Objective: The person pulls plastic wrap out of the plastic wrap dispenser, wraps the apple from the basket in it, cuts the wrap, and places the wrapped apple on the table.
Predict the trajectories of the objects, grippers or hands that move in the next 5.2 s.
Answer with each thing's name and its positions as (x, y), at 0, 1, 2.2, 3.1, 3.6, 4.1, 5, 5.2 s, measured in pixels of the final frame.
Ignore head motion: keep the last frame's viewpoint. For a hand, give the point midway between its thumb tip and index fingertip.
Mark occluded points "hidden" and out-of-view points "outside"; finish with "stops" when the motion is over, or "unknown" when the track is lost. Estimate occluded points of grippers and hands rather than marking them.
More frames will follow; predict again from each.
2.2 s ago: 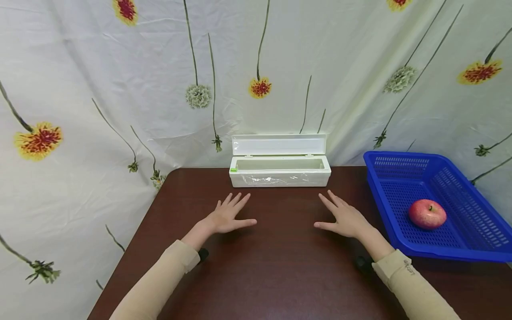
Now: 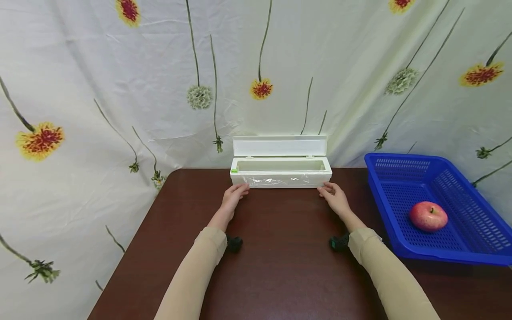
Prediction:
clear plastic wrap sheet: (282, 180) (283, 181) (284, 184) (283, 188) (283, 189) (283, 191) stops
left hand: (238, 183) (238, 184) (237, 190) (235, 192) (235, 194) (234, 196) (234, 201) (234, 202)
right hand: (312, 185) (311, 185) (312, 191) (313, 196) (313, 199) (313, 201) (313, 206) (314, 207)

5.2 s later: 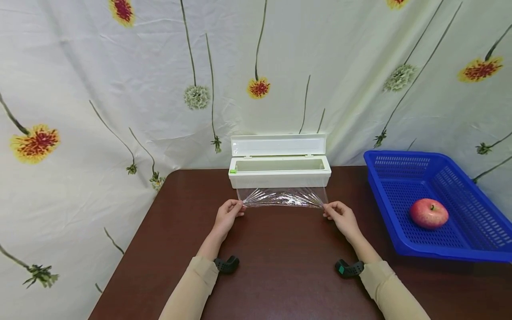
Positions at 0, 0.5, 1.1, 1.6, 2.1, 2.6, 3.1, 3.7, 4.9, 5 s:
clear plastic wrap sheet: (283, 195) (283, 197) (283, 199) (283, 201) (283, 202) (283, 203) (283, 204) (283, 206) stops
left hand: (233, 203) (233, 206) (233, 209) (233, 212) (232, 216) (232, 219) (231, 221) (231, 224) (230, 231) (230, 232)
right hand: (314, 207) (315, 209) (316, 213) (317, 215) (318, 219) (319, 221) (320, 225) (320, 229) (323, 236) (323, 236)

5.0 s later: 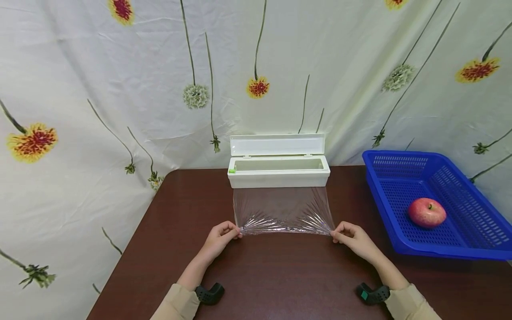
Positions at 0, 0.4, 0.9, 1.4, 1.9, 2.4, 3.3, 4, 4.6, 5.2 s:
right hand: (322, 235) (324, 237) (325, 240) (325, 241) (323, 236) (321, 231) (320, 222) (324, 213) (325, 200) (350, 184)

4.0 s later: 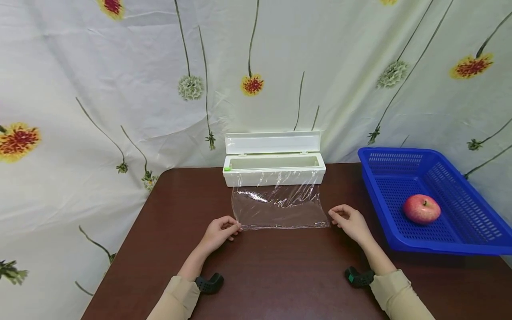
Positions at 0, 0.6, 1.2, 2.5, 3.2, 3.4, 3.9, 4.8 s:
right hand: (320, 212) (321, 199) (345, 183) (397, 168) (403, 179) (403, 182) (398, 188) (397, 199)

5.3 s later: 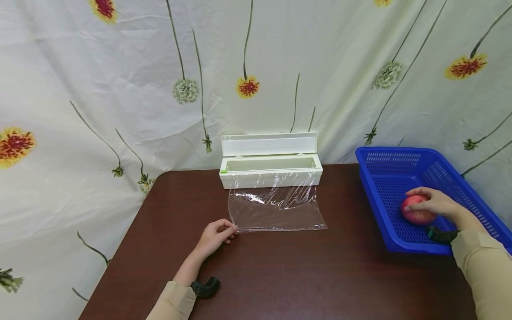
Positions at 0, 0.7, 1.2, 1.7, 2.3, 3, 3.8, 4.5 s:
red apple: (419, 210) (418, 200) (418, 189) (406, 175) (369, 159) (323, 158) (287, 169) (278, 184)
right hand: (395, 200) (394, 189) (395, 178) (383, 164) (348, 151) (301, 152) (267, 165) (258, 179)

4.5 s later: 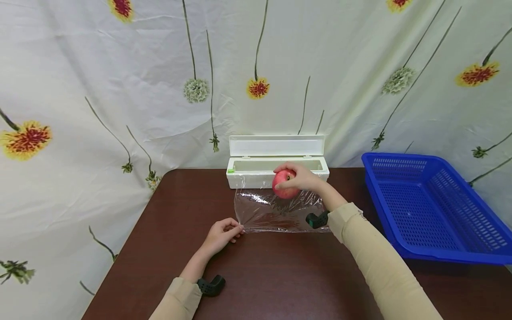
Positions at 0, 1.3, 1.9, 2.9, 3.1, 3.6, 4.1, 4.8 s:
red apple: (286, 185) (283, 205) stops
left hand: (233, 228) (232, 229) (234, 228) (232, 226) (233, 225) (240, 220) (249, 227) (248, 228)
right hand: (265, 180) (263, 200) (261, 201) (276, 198) (281, 201) (290, 212) (294, 223) (297, 229)

